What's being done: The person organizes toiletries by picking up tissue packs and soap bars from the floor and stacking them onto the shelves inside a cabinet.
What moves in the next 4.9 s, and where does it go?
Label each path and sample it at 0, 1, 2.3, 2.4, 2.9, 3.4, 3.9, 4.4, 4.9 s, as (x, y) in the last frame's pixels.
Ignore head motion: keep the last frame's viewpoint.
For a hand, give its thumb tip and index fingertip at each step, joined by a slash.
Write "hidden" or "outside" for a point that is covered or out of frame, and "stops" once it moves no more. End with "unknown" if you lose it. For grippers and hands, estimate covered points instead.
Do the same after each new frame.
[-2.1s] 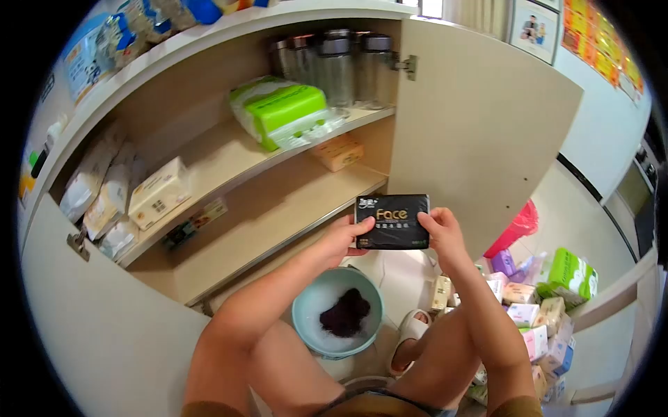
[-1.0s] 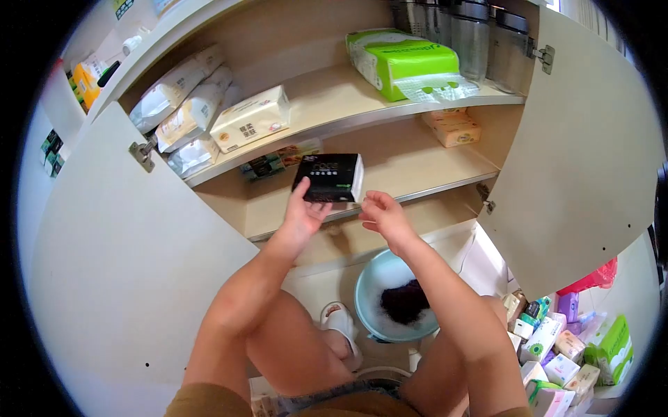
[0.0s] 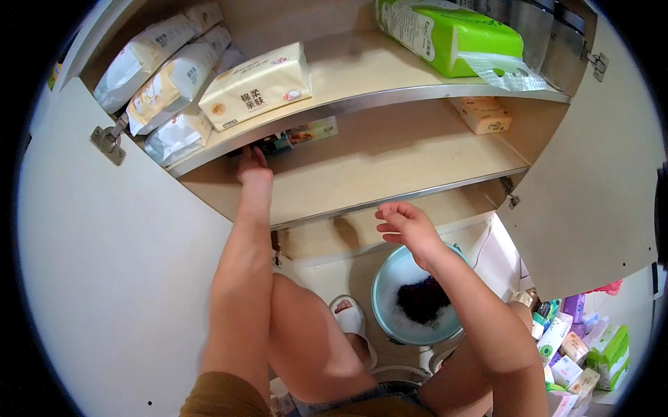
pale orange tissue pack: (452, 273) (452, 273) (452, 273) (452, 273) (452, 273) (452, 273) outside hidden (594, 392)
left hand: (241, 145)/(241, 142) (303, 135)/(293, 125) (602, 344)/(607, 336) (600, 367)/(605, 361) (557, 403)/(561, 401) (553, 415)/(554, 415) outside outside (589, 378)/(588, 361)
right hand: (386, 209)/(380, 208) (426, 202)/(418, 201) (579, 386)/(582, 377) (572, 401)/(575, 392) outside outside outside unknown

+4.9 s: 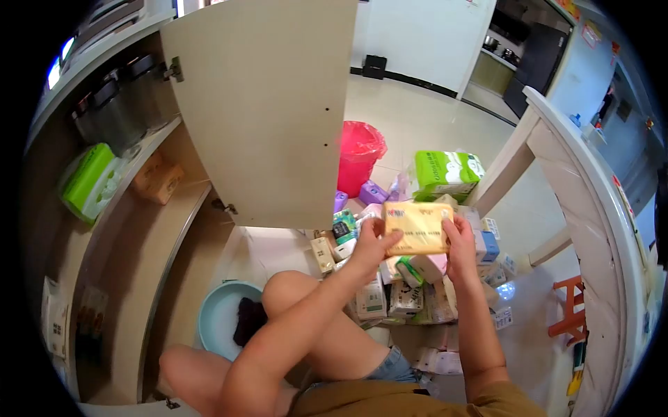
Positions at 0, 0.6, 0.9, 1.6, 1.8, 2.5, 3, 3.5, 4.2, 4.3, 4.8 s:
pale orange tissue pack: (417, 228) (221, 209) (176, 212) (157, 194) (158, 188) (165, 178) stops
left hand: (400, 228)/(387, 220) (203, 218)/(208, 209) (166, 223)/(168, 221) (147, 205)/(146, 208) (147, 197)/(146, 198) (154, 187)/(152, 184) (181, 197)/(174, 192) (249, 202)/(252, 195) (333, 240)/(335, 235) (338, 243)/(340, 236) (340, 241)/(340, 234)
right hand: (446, 217)/(446, 213) (241, 185)/(246, 177) (198, 203)/(201, 197) (176, 225)/(176, 220) (173, 226)/(173, 221) (178, 232)/(180, 227) (186, 231)/(186, 229) (233, 208)/(234, 208) (347, 211)/(346, 211) (346, 212)/(345, 210) (345, 223)/(351, 215)

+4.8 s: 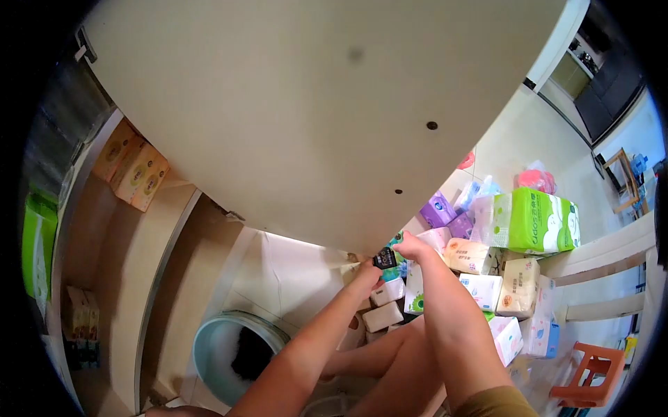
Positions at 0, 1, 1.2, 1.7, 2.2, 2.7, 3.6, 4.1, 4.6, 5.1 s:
teal floral Face tissue pack: (389, 260) (400, 259) (404, 265) (290, 315) (134, 346) (104, 357) (70, 360) (65, 343) (63, 337) (62, 337)
left hand: (381, 271)/(383, 258) (388, 280)/(389, 253) (383, 287)/(386, 259) (269, 333)/(261, 293) (124, 343)/(135, 329) (106, 361)/(109, 352) unknown
right hand: (392, 246)/(401, 231) (411, 261)/(412, 233) (421, 269)/(418, 238) (324, 307)/(310, 276) (147, 323)/(155, 309) (110, 336)/(118, 332) (80, 360)/(67, 344) (86, 369)/(71, 354) (101, 362)/(93, 357) (108, 355)/(100, 352)

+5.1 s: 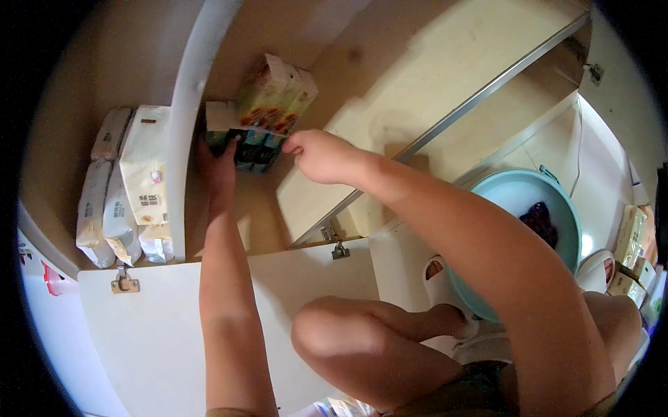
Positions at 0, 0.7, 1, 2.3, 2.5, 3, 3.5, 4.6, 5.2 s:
teal floral Face tissue pack: (219, 125) (222, 162) (222, 177) hidden hidden hidden hidden hidden hidden
left hand: (233, 141)/(205, 132) (263, 147)/(229, 140) (350, 122)/(314, 108) unknown
right hand: (306, 154)/(291, 148) (398, 186)/(381, 170) (527, 231)/(499, 190) unknown

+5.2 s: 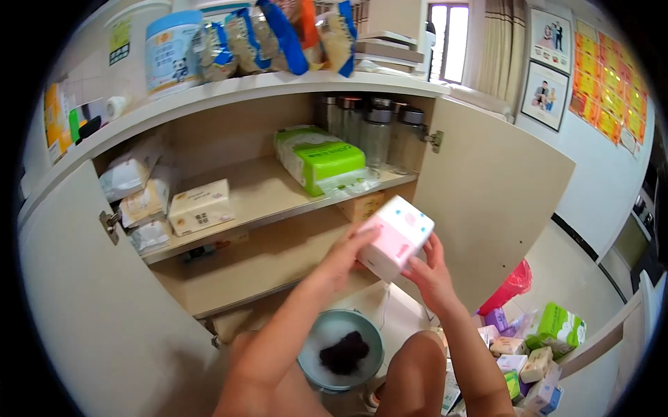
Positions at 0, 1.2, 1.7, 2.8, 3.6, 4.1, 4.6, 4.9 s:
pink and white tissue pack: (394, 238) (282, 184) (277, 178) stops
blue and white tissue pack: (545, 398) (545, 398) (545, 398) (545, 398) (545, 398) (542, 396) (546, 399) (539, 383)
left hand: (380, 229)/(379, 225) (262, 198)/(252, 190) (259, 195)/(249, 184) (480, 321)/(484, 303) (512, 406)/(527, 391) (520, 405)/(533, 384) (529, 398)/(535, 380) (533, 369)/(527, 362)
right hand: (413, 257)/(428, 228) (297, 208)/(300, 188) (295, 217)/(293, 197) (483, 335)/(486, 324) (552, 409)/(556, 410) (550, 404)/(548, 410) (556, 404)/(557, 408) (554, 382)/(560, 381)

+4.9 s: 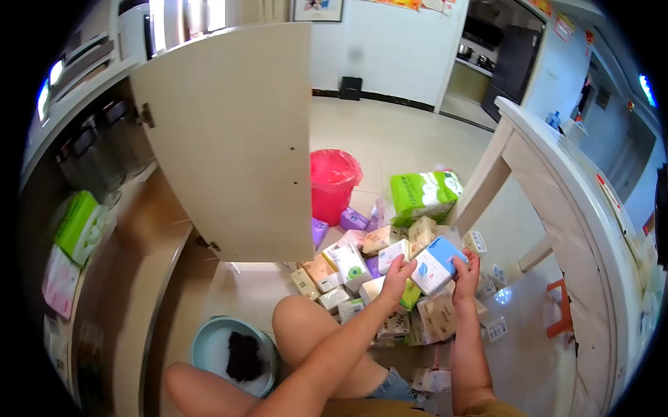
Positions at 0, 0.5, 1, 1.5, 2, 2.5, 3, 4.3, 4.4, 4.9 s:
pink and white tissue pack: (61, 281) (61, 281) (61, 281) (61, 281) (61, 281) (61, 281) (41, 266) (34, 256) stops
blue and white tissue pack: (437, 265) (349, 255) (167, 245) (69, 300) (63, 297) (61, 293) (60, 280) (50, 264) (48, 267) (43, 276)
left hand: (415, 259)/(405, 252) (341, 247)/(318, 230) (157, 251)/(148, 259) (67, 321)/(74, 325) (71, 310)/(61, 323) (73, 306)/(51, 290) (73, 296)/(45, 263) (59, 279)/(38, 255) (58, 278)/(40, 257) unknown
right hand: (456, 256)/(462, 249) (373, 221)/(365, 209) (206, 253)/(203, 233) (78, 269)/(82, 265) (72, 283)/(74, 267) (77, 282)/(76, 263) (113, 304)/(107, 291) (120, 305)/(115, 299) (120, 305)/(115, 299) unknown

